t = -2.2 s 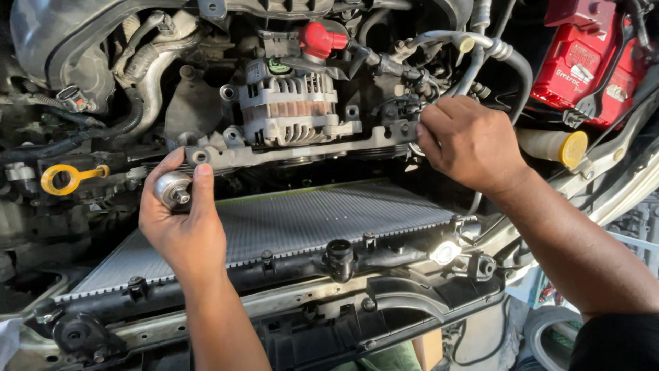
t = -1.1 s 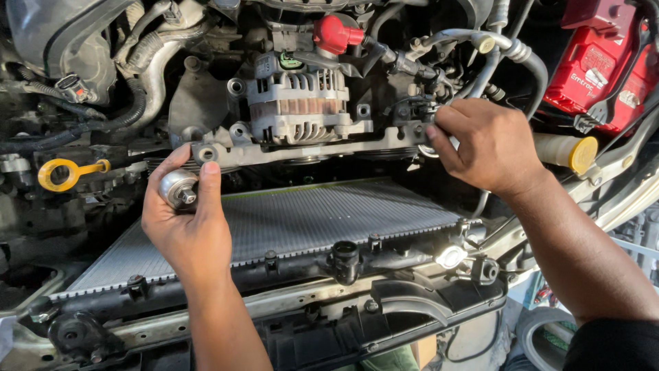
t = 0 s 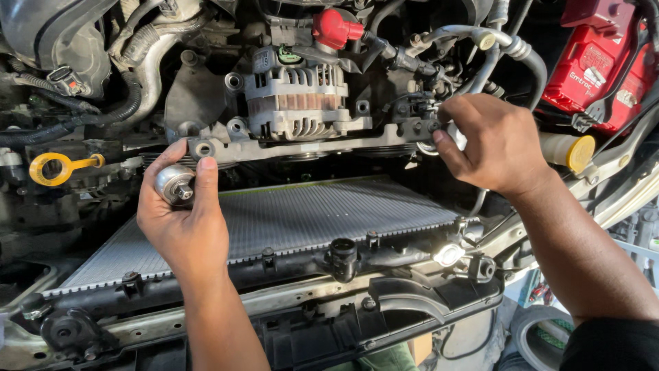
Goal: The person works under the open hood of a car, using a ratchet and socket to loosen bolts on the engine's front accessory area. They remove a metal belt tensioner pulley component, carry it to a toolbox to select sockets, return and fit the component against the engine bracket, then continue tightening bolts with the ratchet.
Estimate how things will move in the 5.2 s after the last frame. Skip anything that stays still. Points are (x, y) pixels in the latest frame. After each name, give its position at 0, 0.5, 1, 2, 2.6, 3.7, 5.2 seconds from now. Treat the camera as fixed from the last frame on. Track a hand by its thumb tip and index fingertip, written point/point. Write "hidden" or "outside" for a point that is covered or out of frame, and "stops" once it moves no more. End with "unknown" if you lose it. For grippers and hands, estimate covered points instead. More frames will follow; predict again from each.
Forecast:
chrome ratchet wrench: (176, 184) (176, 184) (176, 185) (180, 184) (183, 184) (191, 185) (179, 181)
chrome socket: (436, 110) (435, 109) (429, 106) hidden hidden (424, 98) (477, 154)
left hand: (208, 160)/(186, 147) (209, 159)/(187, 146) (210, 161)/(187, 147) (211, 160)/(188, 145) (214, 160)/(193, 147) (221, 161)/(200, 145) (213, 158)/(192, 147)
right hand: (438, 129)/(448, 114) (435, 127)/(451, 130) (434, 129)/(446, 120) (436, 126)/(437, 115) (435, 124)/(413, 108) (428, 108)/(429, 81) (471, 160)/(484, 143)

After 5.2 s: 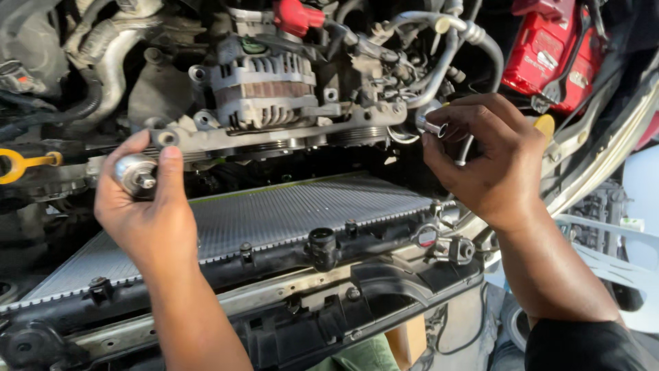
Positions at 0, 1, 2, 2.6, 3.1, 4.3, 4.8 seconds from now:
chrome ratchet wrench: (136, 174) (290, 174) (382, 213) (386, 213) (389, 216) (390, 219) (369, 216)
chrome socket: (435, 128) (475, 299) (438, 251) (440, 254) (443, 256) (442, 255) hidden
left hand: (173, 149)/(149, 138) (312, 165)/(294, 147) (384, 217)/(381, 203) (396, 210)/(388, 197) (402, 215)/(393, 201) (403, 216)/(394, 201) (394, 202)/(374, 194)
right hand: (430, 135)/(439, 116) (485, 300)/(474, 304) (429, 243)/(439, 247) (430, 247)/(440, 248) (432, 249)/(444, 253) (430, 247)/(440, 247) (452, 267)/(455, 262)

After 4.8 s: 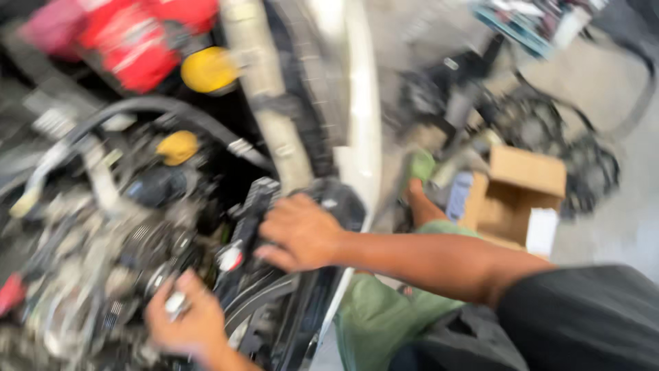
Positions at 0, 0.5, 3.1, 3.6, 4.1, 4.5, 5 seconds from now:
chrome ratchet wrench: (175, 304) hidden (464, 152) (464, 160) (460, 165) (463, 164) (457, 167)
right hand: (264, 258)/(276, 241) (426, 185)/(427, 185) unknown

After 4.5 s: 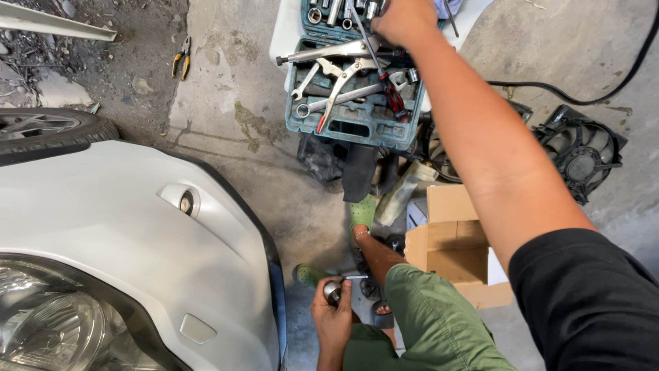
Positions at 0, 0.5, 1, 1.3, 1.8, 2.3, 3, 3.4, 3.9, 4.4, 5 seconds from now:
chrome ratchet wrench: (333, 293) (331, 291) (327, 292) (326, 293) (324, 297) (311, 308) outside outside outside outside outside
chrome deep socket: hidden hidden hidden hidden (385, 2) (400, 138) outside outside outside outside outside
left hand: (347, 281)/(343, 283) (345, 280)/(342, 281) (341, 282)/(339, 283) (341, 282)/(338, 284) (337, 286)/(335, 288) (325, 303)/(315, 294) outside outside outside outside outside
right hand: (368, 23)/(382, 17) (384, 2)/outside (391, 15)/(395, 20) (392, 13)/(394, 16) (388, 5)/outside (415, 145)/(399, 114) outside outside outside outside outside

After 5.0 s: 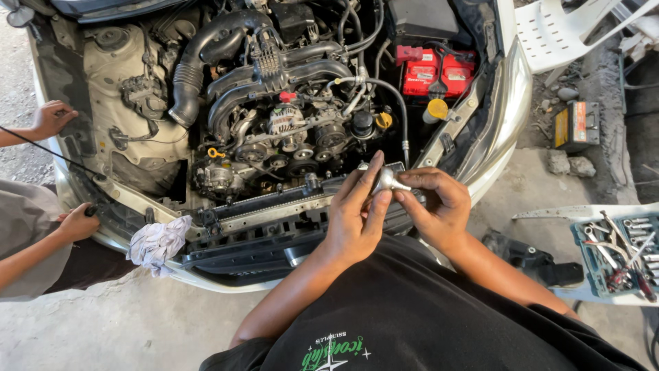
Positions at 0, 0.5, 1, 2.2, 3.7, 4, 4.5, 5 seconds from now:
chrome ratchet wrench: (385, 182) (393, 199) (387, 212) (359, 208) (345, 136) (344, 135) (342, 127) (343, 127)
left hand: (389, 192)/(381, 153) (405, 216)/(393, 172) (393, 229)/(387, 185) (354, 205)/(357, 198) (334, 126)/(326, 139) (334, 126)/(327, 135) (331, 128)/(328, 135) (331, 128)/(330, 128)
right hand: (398, 194)/(406, 180) (411, 208)/(418, 196) (411, 207)/(405, 203) (379, 204)/(357, 209) (352, 134)/(363, 150) (351, 132)/(361, 145) (348, 122)/(360, 117) (353, 125)/(364, 127)

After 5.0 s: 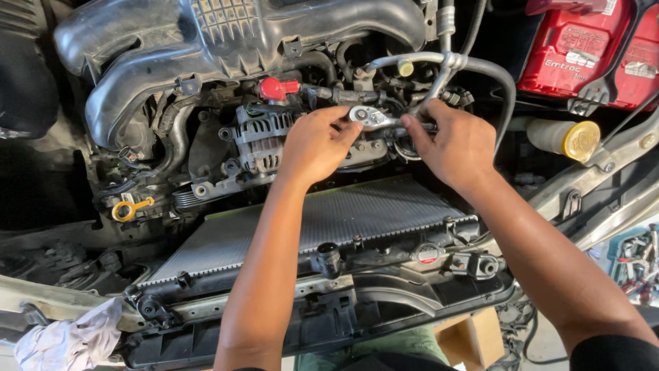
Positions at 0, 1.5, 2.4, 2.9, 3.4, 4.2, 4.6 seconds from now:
sliding T-handle bar with extension: hidden outside outside outside outside (384, 317) (383, 343)
left hand: (361, 126)/(355, 113) outside outside unknown
right hand: (406, 120)/(426, 122) outside outside outside outside outside (398, 347)/(385, 346)

